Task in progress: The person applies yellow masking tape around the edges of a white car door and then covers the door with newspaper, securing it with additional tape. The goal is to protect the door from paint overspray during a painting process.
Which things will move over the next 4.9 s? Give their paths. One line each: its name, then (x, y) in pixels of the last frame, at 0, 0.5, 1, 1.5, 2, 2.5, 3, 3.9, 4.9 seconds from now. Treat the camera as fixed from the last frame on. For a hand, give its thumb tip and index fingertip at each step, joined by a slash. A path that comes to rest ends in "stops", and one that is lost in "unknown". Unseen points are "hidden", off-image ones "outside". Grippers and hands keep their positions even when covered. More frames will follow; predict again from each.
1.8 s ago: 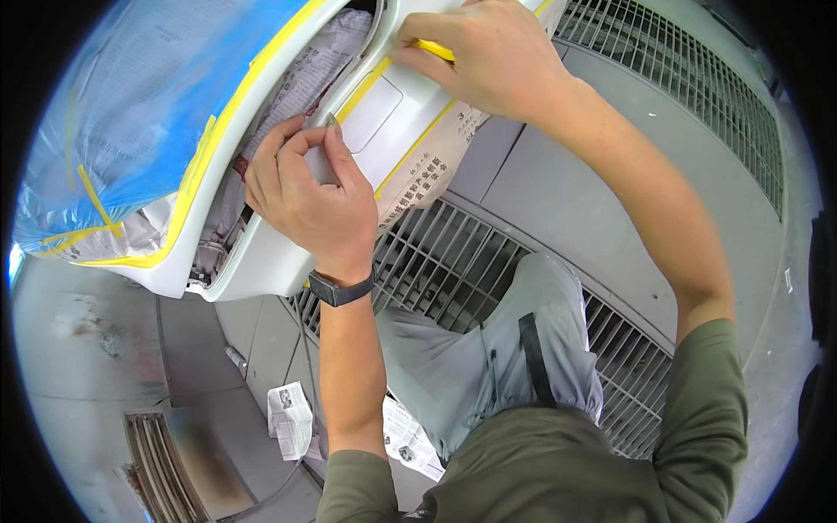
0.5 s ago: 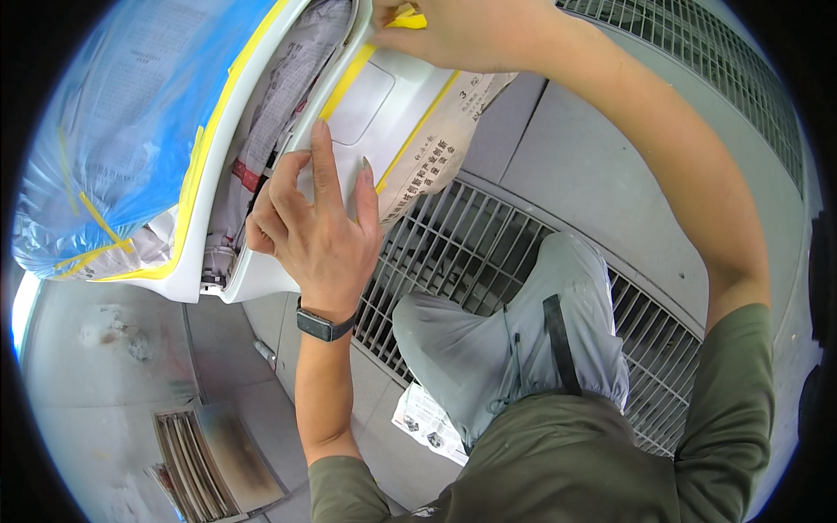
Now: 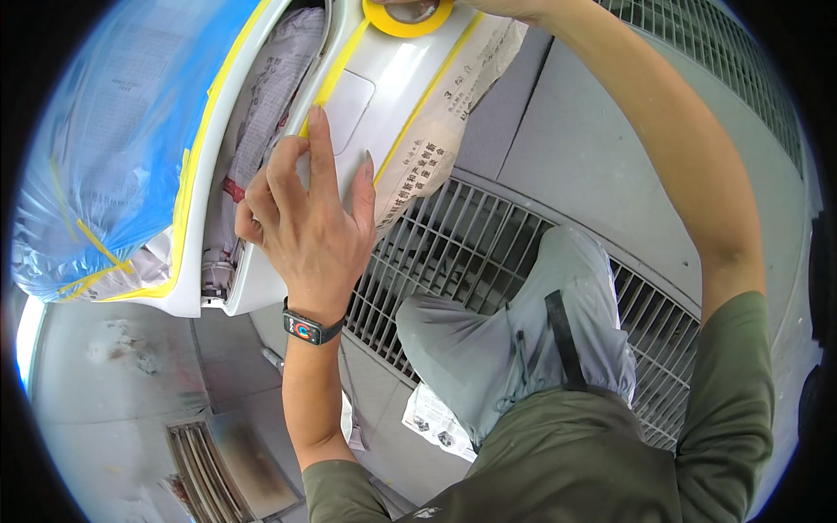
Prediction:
yellow masking tape roll: (408, 7) (420, 6) (426, 6) (440, 53) (435, 98) (432, 102) (433, 107) (459, 42) (424, 126)
left hand: (359, 171)/(323, 113) (366, 150)/(333, 89) (366, 159)/(330, 95) (358, 148)/(334, 82) (329, 131)/(333, 70) (318, 127)/(350, 90) (308, 132)/(331, 85) (319, 147)/(330, 84) (296, 142)/(327, 79)
right hand: outside outside outside (419, 32)/(414, 30) (415, 73)/(412, 69) (414, 77)/(411, 73) (419, 83)/(411, 78) (442, 34)/(430, 21) (417, 103)/(414, 96)

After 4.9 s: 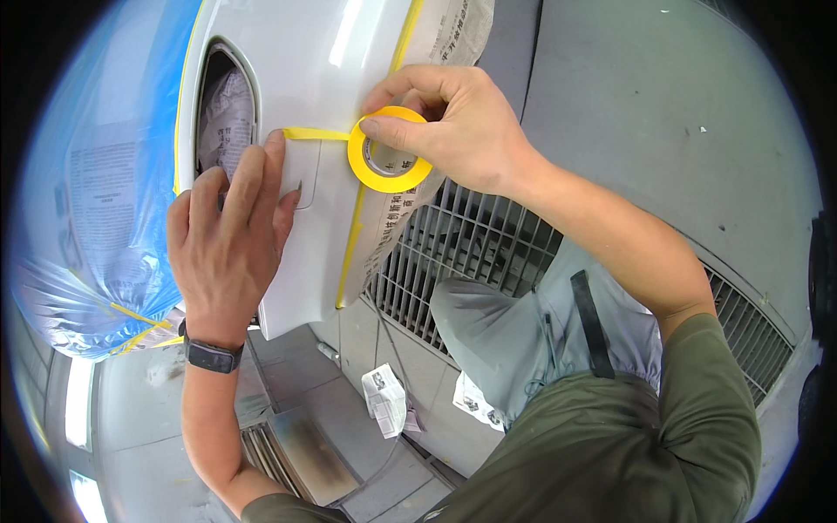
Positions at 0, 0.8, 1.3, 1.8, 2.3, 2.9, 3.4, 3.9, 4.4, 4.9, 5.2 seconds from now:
yellow masking tape roll: (390, 149) (391, 157) (387, 162) (400, 169) (398, 178) (420, 209) (378, 232) (379, 237) (379, 236) (385, 238) (365, 243)
left hand: (275, 194)/(277, 134) (276, 194)/(288, 137) (282, 193)/(299, 137) (280, 194)/(298, 137) (279, 196)/(305, 136) (263, 183)/(306, 133) (258, 182)/(299, 139) (263, 185)/(303, 135) (264, 187)/(304, 136) (262, 179)/(308, 132) (260, 174)/(302, 133)
right hand: (373, 130)/(373, 118) (370, 138)/(376, 128) (368, 140)/(371, 129) (389, 149)/(381, 138) (388, 158)/(378, 144) (415, 184)/(401, 165) (365, 214)/(357, 197) (365, 217)/(355, 196) (367, 218)/(356, 193) (382, 213)/(368, 194) (362, 212)/(344, 195)

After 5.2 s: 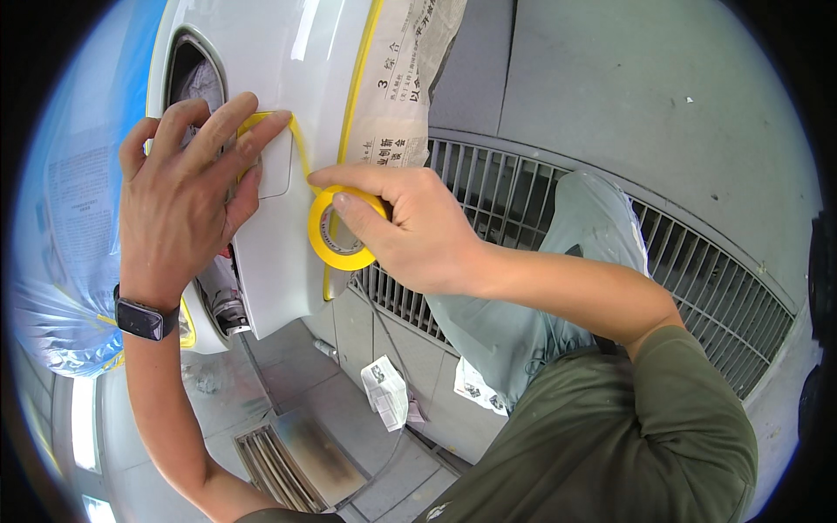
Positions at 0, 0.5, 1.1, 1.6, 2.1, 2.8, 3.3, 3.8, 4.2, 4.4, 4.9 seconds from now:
yellow masking tape roll: (347, 228) (334, 227) (344, 232) (337, 238) (318, 235) (314, 237) (312, 234) (338, 200) (356, 180) (356, 180) (379, 195)
left hand: (234, 165)/(275, 118) (229, 164)/(272, 118) (230, 172)/(273, 124) (233, 174)/(271, 123) (269, 138)/(273, 119) (269, 133)/(271, 117) (269, 122)/(244, 83) (343, 252)/(362, 238) (365, 201)/(395, 211) (367, 202)/(394, 206) (385, 227)/(389, 208)
right hand: (341, 194)/(322, 180) (324, 200)/(306, 179) (334, 208)/(316, 186) (329, 218)/(310, 180) (309, 216)/(294, 176) (307, 214)/(291, 177) (302, 214)/(296, 177) (326, 186)/(345, 165) (341, 138)/(282, 128) (352, 129)/(286, 140) (343, 133)/(290, 170)

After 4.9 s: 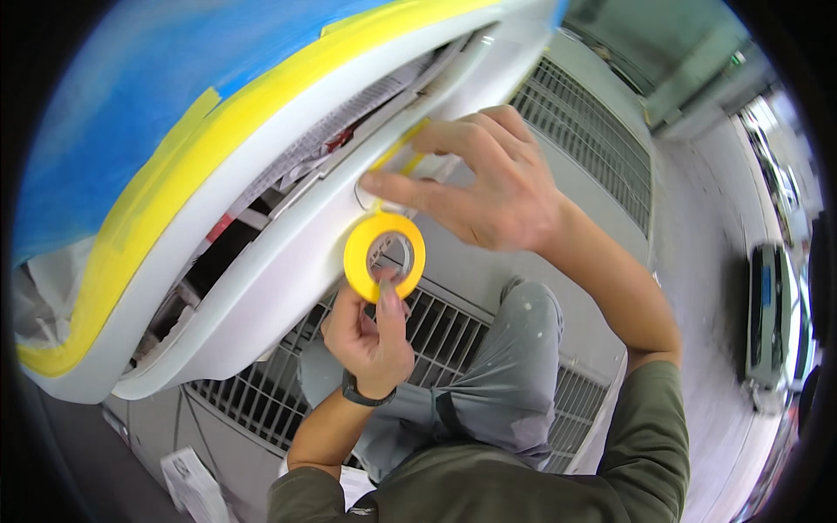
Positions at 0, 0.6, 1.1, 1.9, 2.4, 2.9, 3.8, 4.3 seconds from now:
yellow masking tape roll: (385, 258) (413, 291) (387, 314) (338, 331) hidden hidden (302, 163) (320, 131)
left hand: (384, 290)/(384, 274) (396, 290)/(379, 302) (536, 139)/(441, 182) (551, 117)/(424, 190) (541, 103)/(410, 193) (525, 116)/(394, 210) (517, 141)/(387, 224) (493, 177)/(392, 248)
right hand: (431, 191)/(376, 186) (413, 285)/(381, 278) (385, 330)/(333, 301) (329, 374)/(286, 355) unknown

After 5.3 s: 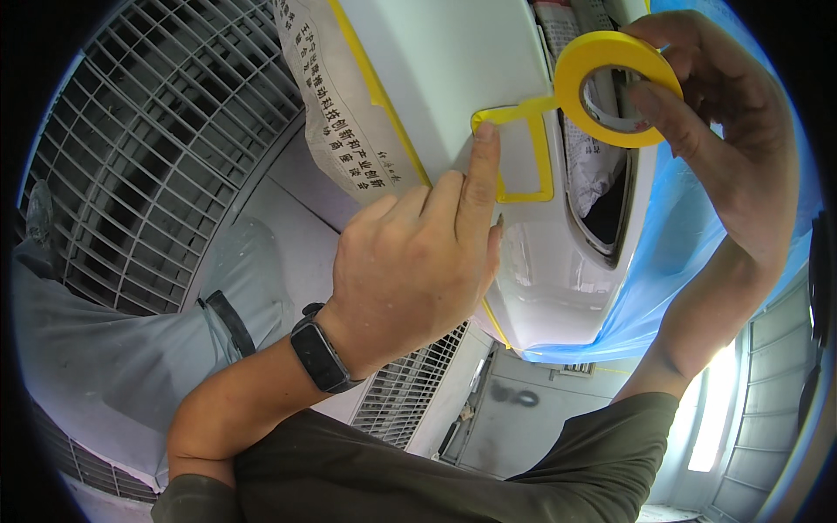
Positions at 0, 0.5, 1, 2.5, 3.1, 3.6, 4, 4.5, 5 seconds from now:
yellow masking tape roll: (617, 89) (618, 97) (617, 100) (627, 147) (579, 242) (561, 252) (552, 249) (424, 326) (515, 298)
left hand: (472, 230)/(493, 123) (474, 223)/(497, 116) (480, 222)/(490, 110) (469, 200)/(521, 115) (467, 189)/(518, 114) (536, 118)/(543, 25) (526, 115)/(543, 34) (530, 124)/(543, 12) (475, 178)/(462, 125)
right hand: (644, 110)/(637, 48) (663, 124)/(653, 56) (667, 133)/(653, 68) (635, 155)/(634, 84) (604, 235)/(577, 192) (578, 240)/(556, 193) (565, 244)/(551, 190) (424, 324)/(400, 285) (508, 305)/(521, 281)

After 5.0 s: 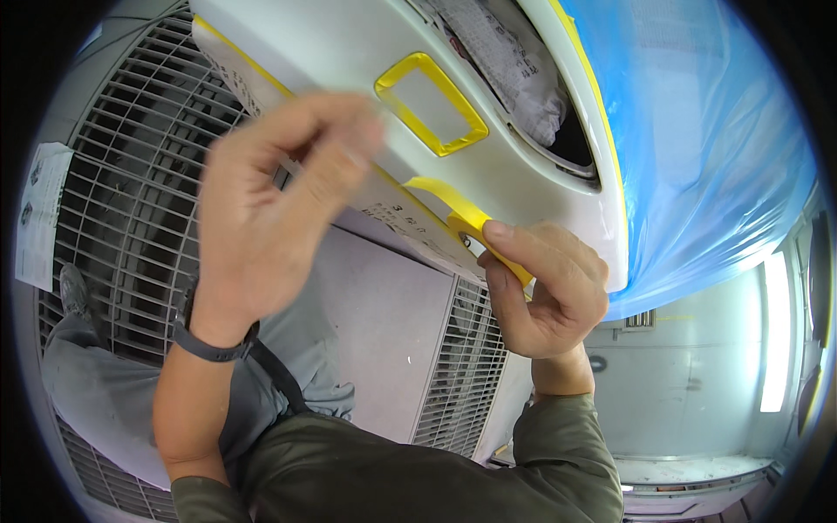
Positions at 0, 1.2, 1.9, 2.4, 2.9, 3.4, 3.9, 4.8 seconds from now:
yellow masking tape roll: (489, 248) (496, 227) (497, 231) (492, 273) (489, 228) (492, 232) (494, 230) (487, 236)
left hand: (383, 141)/(366, 101) (372, 20)/outside (467, 129)/outside (423, 205)/(407, 196) (379, 85)/(365, 68) (391, 98)/(372, 78) (411, 63)/outside (462, 131)/outside
right hand: (492, 259)/(480, 228) (504, 217)/(510, 185) (493, 225)/(502, 199) (485, 271)/(500, 260) (497, 219)/(506, 192) (503, 222)/(510, 195) (502, 223)/(511, 196) (495, 227)/(508, 200)

